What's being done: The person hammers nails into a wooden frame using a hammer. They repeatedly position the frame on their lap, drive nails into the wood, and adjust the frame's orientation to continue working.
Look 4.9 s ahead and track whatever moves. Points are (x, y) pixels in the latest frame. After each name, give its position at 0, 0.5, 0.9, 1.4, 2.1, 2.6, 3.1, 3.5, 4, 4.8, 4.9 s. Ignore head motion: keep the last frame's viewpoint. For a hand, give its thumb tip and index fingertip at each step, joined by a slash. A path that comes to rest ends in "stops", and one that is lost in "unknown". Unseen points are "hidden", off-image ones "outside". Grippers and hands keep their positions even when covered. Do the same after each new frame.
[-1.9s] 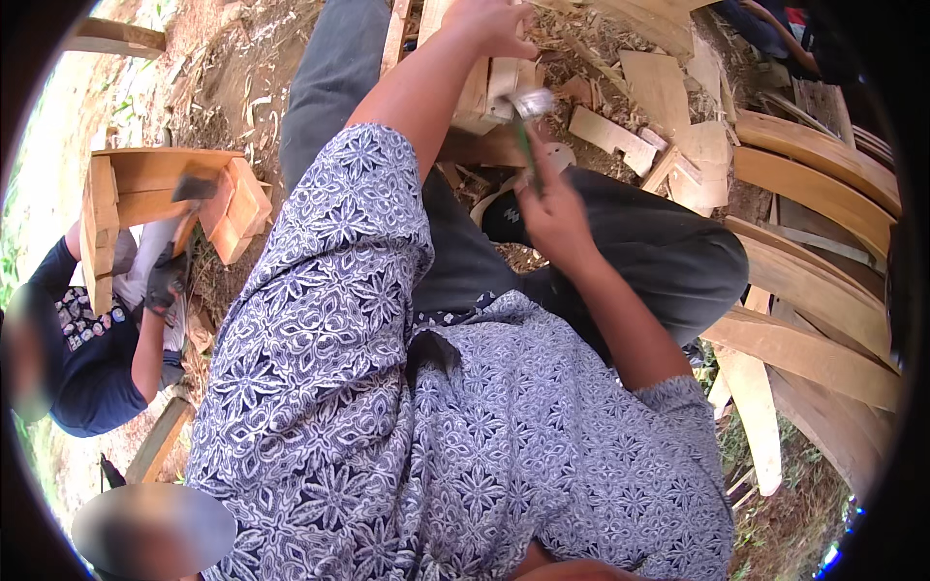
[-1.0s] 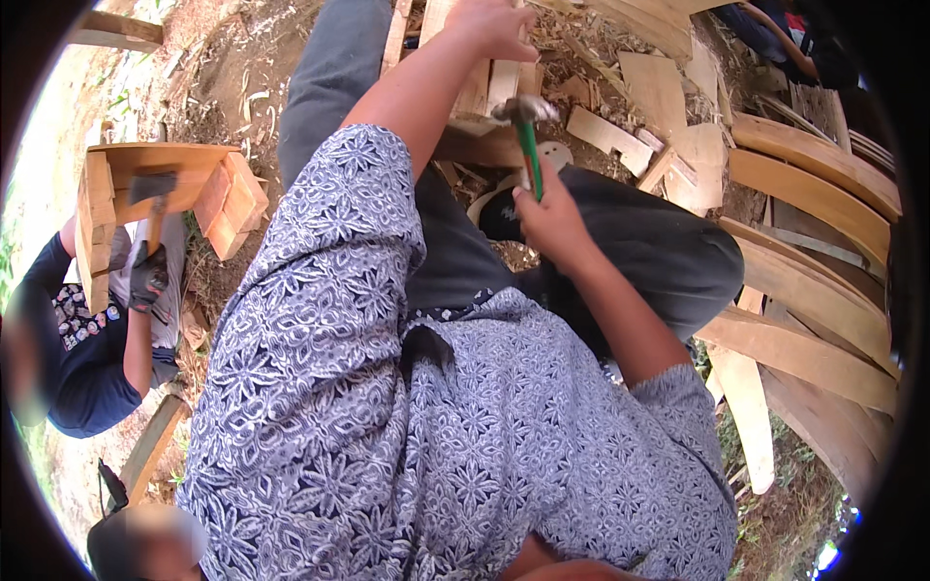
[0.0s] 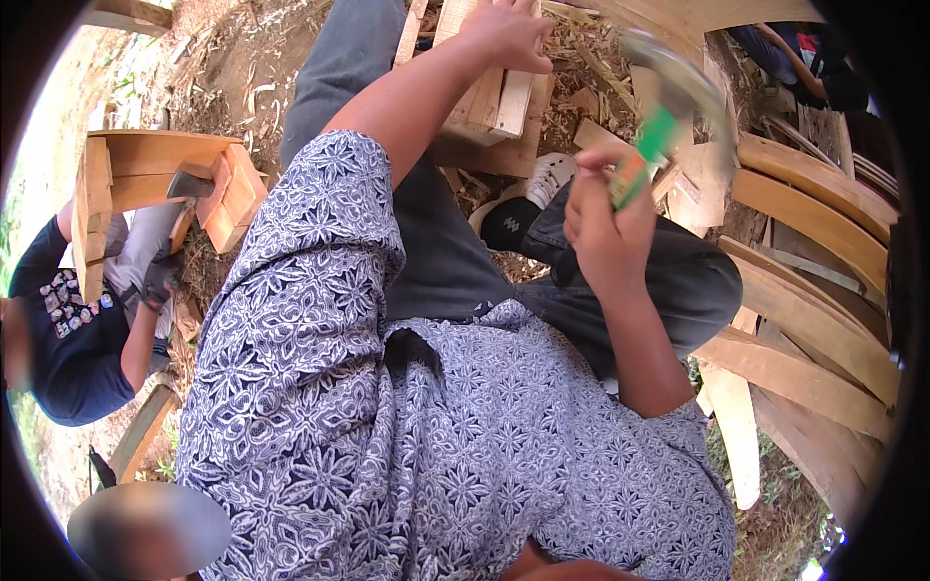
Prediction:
green-handled claw hammer: (647, 150) (549, 148) (581, 159) (609, 153) (741, 162) (756, 182) (764, 173) (763, 169) (768, 181) (757, 193) (751, 197)
left hand: (541, 65)/(545, 23) (539, 59)/(538, 20) (543, 71)/(545, 32) (542, 68)/(545, 29) (354, 49)/(374, 59) (333, 300)/(330, 302) (327, 298)/(318, 304) (230, 310)/(227, 310) (269, 337)/(269, 340) (277, 254)/(275, 247) (334, 203)/(332, 194)
right hand: (562, 178)/(557, 163) (539, 194)/(529, 191) (536, 210)/(529, 206) (547, 191)/(537, 180) (743, 169)/(723, 147) (762, 168)/(752, 157) (762, 161)/(757, 161) (759, 159)/(751, 151) (766, 165)/(758, 160) (762, 178)/(751, 165) (757, 182)/(746, 167)

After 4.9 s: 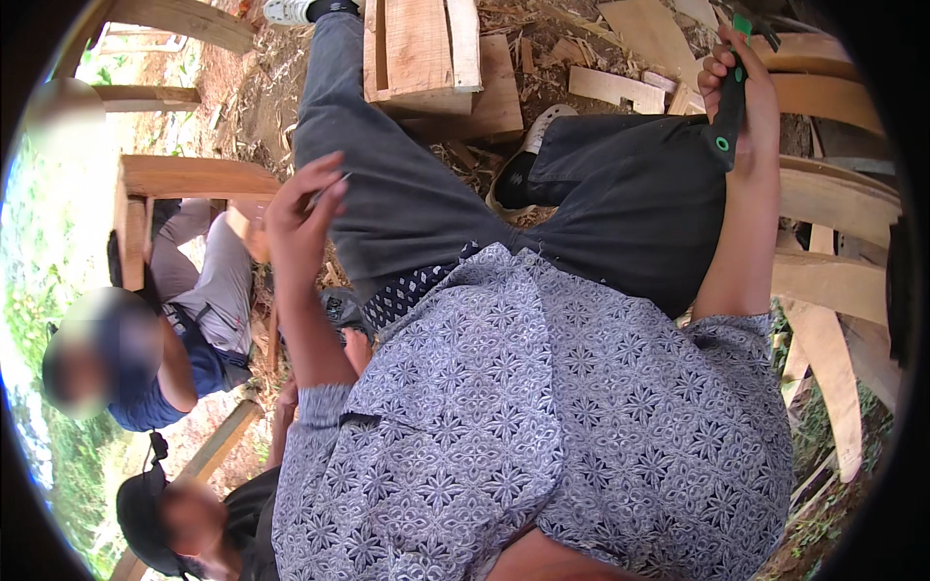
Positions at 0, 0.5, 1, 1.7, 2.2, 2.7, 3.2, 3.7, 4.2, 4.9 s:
green-handled claw hammer: (735, 58) (754, 93) (743, 104) (743, 98) (744, 98) (744, 100) (510, 83) (492, 73) (495, 51) (490, 76)
small metal nail: (340, 180) (421, 57) (418, 65) (415, 69) (418, 69) (418, 69) (429, 63) (441, 55) stops
left hand: (338, 181)/(335, 175) (431, 58)/(434, 51) (430, 68)/(436, 59) (432, 70)/(440, 61) (436, 69)/(442, 60) (432, 68)/(428, 63) (441, 64)/(438, 59) (448, 57)/(445, 54) stops
right hand: (731, 38)/(714, 30) (758, 42)/(756, 65) (756, 38)/(745, 42) (755, 35)/(740, 34) (753, 35)/(739, 40) (753, 36)/(739, 41) (507, 108)/(503, 79) (500, 83)/(500, 39) (498, 81)/(498, 43) (499, 93)/(494, 55)

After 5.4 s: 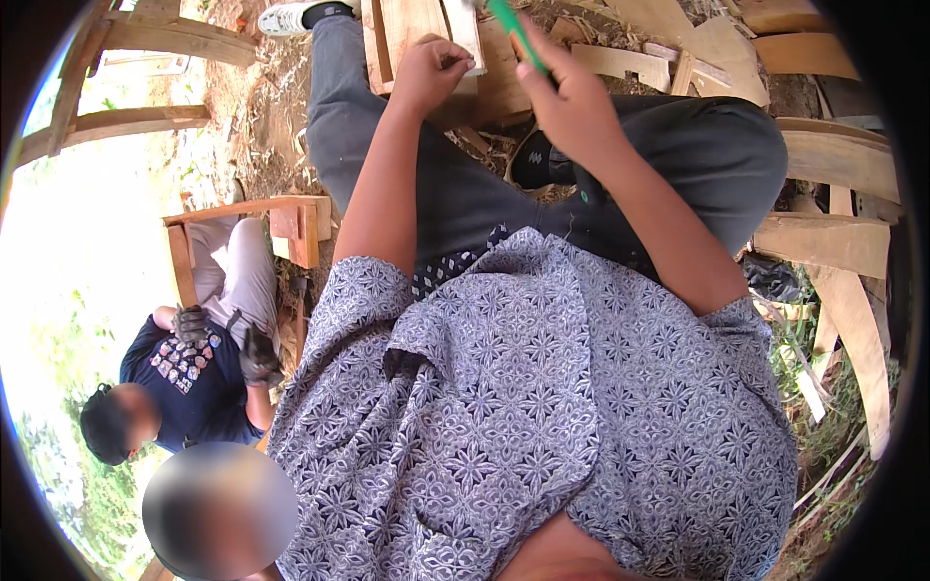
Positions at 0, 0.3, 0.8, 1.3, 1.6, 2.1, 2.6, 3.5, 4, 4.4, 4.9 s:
green-handled claw hammer: (519, 36) (516, 57) (545, 25) outside (559, 22) (645, 10) (522, 95) outside (519, 91) (523, 85) outside
curved wooden frame: (418, 22) (418, 22) (421, 44) (430, 61) (434, 60) (424, 48) (416, 41) (409, 49) (422, 37) (418, 34) outside
left hand: (470, 62)/(464, 58) (470, 64)/(464, 60) (476, 17)/outside (477, 22)/outside (483, 24)/(490, 8) (479, 21)/(490, 4) (484, 24)/(488, 7) (471, 24)/(480, 8) (488, 18)/(496, 4) (483, 17)/(492, 4) outside
right hand: (522, 67)/(522, 19) (521, 79)/(513, 35) (544, 63)/(548, 5) (593, 37)/outside (547, 69)/(556, 14) (558, 62)/outside (521, 118)/(522, 72) (570, 14)/outside (528, 104)/(521, 75) (522, 102)/(520, 88) outside

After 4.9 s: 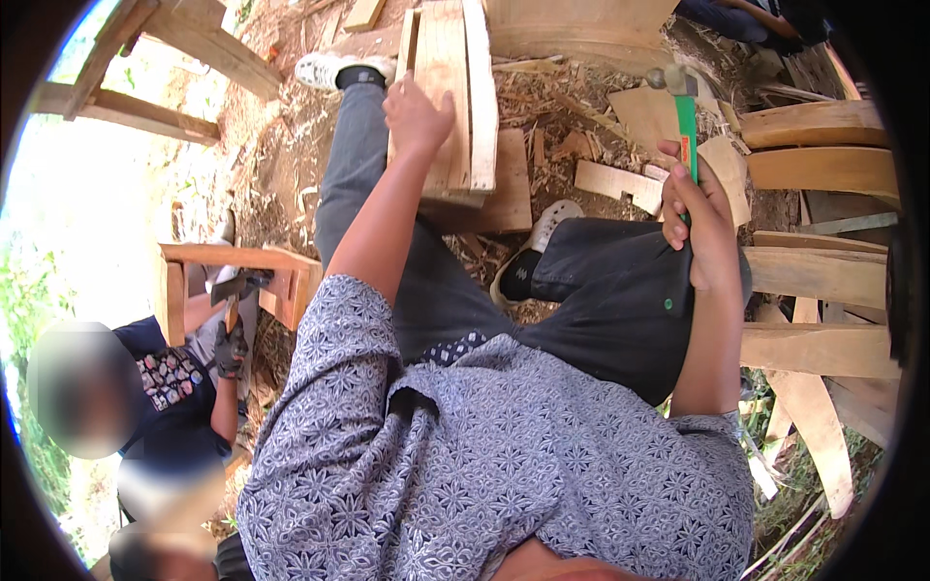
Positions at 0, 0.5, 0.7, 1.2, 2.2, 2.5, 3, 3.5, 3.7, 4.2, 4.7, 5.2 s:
green-handled claw hammer: (687, 153) (694, 153) (703, 148) (713, 161) (753, 195) (738, 178) (703, 162) (576, 147) (565, 132) (583, 132) (610, 149) (602, 170)
curved wooden frame: (448, 102) (434, 102) (425, 98) outside (446, 110) (448, 123) (475, 115) (477, 111) (469, 107) (496, 92) (539, 99) (536, 114)
left hand: (451, 92)/(416, 77) (422, 74)/(403, 88) (402, 71)/(390, 92) (318, 18)/(341, 32) (455, 56)/(435, 51) (458, 69)/(447, 66) (444, 68)/(430, 46) (479, 158)/(490, 151) (441, 135)/(464, 133) (467, 97)/(499, 108) (542, 99)/(553, 102) (549, 95)/(534, 109)
right hand: (674, 160)/(660, 146) (678, 162)/(661, 149) (687, 155)/(670, 144) (703, 159)/(683, 150) (751, 184)/(731, 169) (734, 178)/(709, 164) (690, 160)/(674, 161) (562, 142)/(567, 151) (553, 133)/(558, 144) (568, 121)/(565, 137) (602, 141)/(590, 149) (590, 129)/(582, 159)

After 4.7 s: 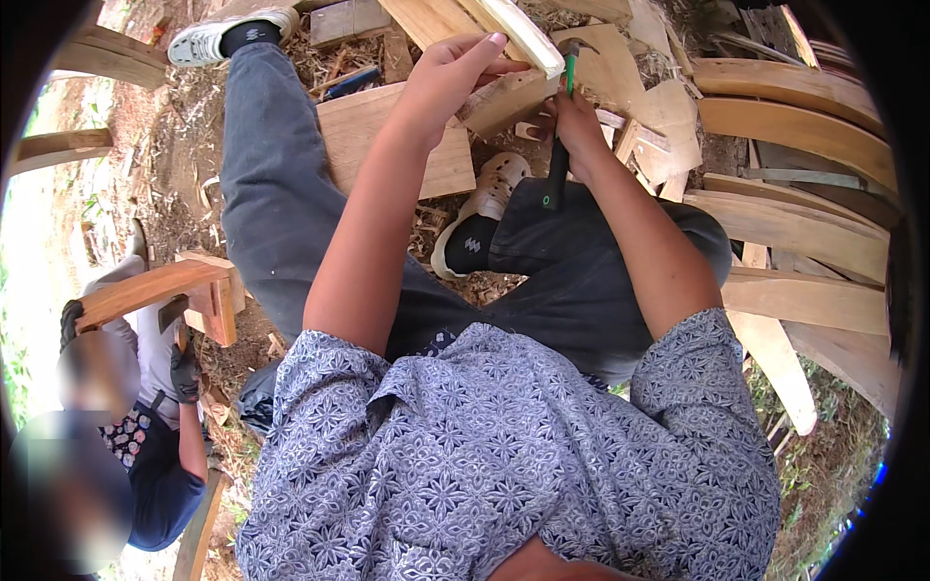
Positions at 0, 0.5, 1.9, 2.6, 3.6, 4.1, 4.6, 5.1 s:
green-handled claw hammer: (568, 93) (560, 117) (562, 127) (563, 128) (527, 91) (507, 84) (500, 83) (494, 87)
curved wooden frame: (487, 36) (482, 54) (484, 64) (487, 65) (446, 23) (439, 23) (429, 26) (396, 40)
left hand: (502, 39)/(509, 42) (515, 36)/(480, 49) (519, 39)/(493, 39) (518, 37)/(496, 40) (492, 118)/(472, 103) (455, 121)/(440, 106) (440, 128)/(427, 101) (371, 124)/(399, 111)
right hand: (560, 84)/(543, 91) (549, 71)/(532, 102) (543, 73)/(531, 105) (544, 76)/(531, 104) (498, 73)/(508, 109) (475, 76)/(490, 108) (473, 74)/(489, 100) (456, 102)/(488, 108)

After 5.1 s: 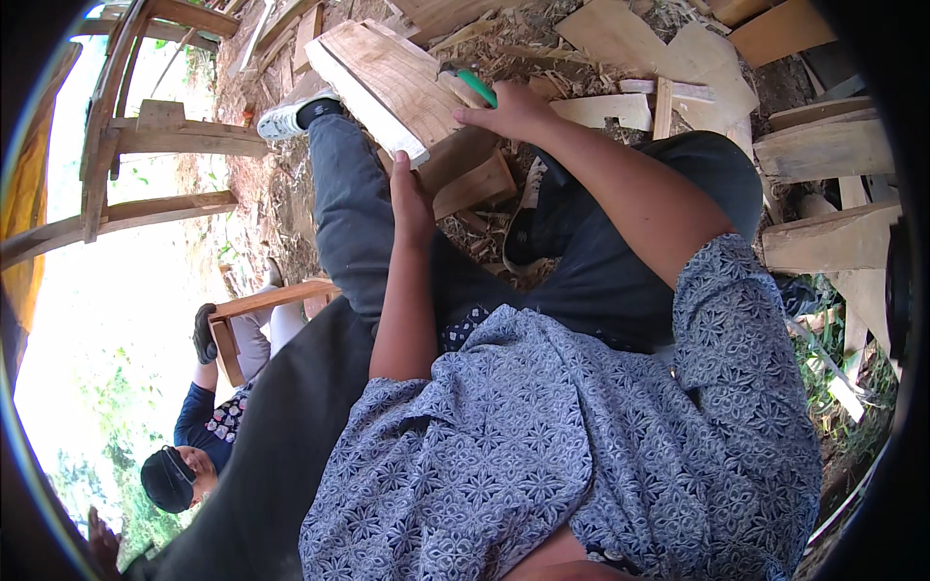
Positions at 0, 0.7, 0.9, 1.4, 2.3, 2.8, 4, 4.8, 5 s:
green-handled claw hammer: (487, 96) (483, 103) (481, 111) (486, 108) (503, 107) (504, 107) (528, 70) (522, 87) (523, 90)
curved wooden frame: (392, 90) (394, 113) (393, 124) (399, 134) (413, 145) (385, 122) (397, 148) stops
left hand: (395, 155)/(422, 139) (403, 180)/(423, 156) (405, 186)/(422, 164) (411, 186)/(414, 179) (409, 190)/(415, 178) (418, 184)/(426, 182) (414, 395)/(408, 397) (373, 388)/(376, 386) (299, 404)/(308, 407)
right hand: (454, 119)/(496, 114) (458, 131)/(488, 117) (463, 140)/(490, 125) (466, 131)/(491, 121) (480, 133)/(505, 116) (485, 134)/(509, 117) (513, 82)/(529, 82) (503, 98)/(519, 102) (503, 98)/(519, 102)

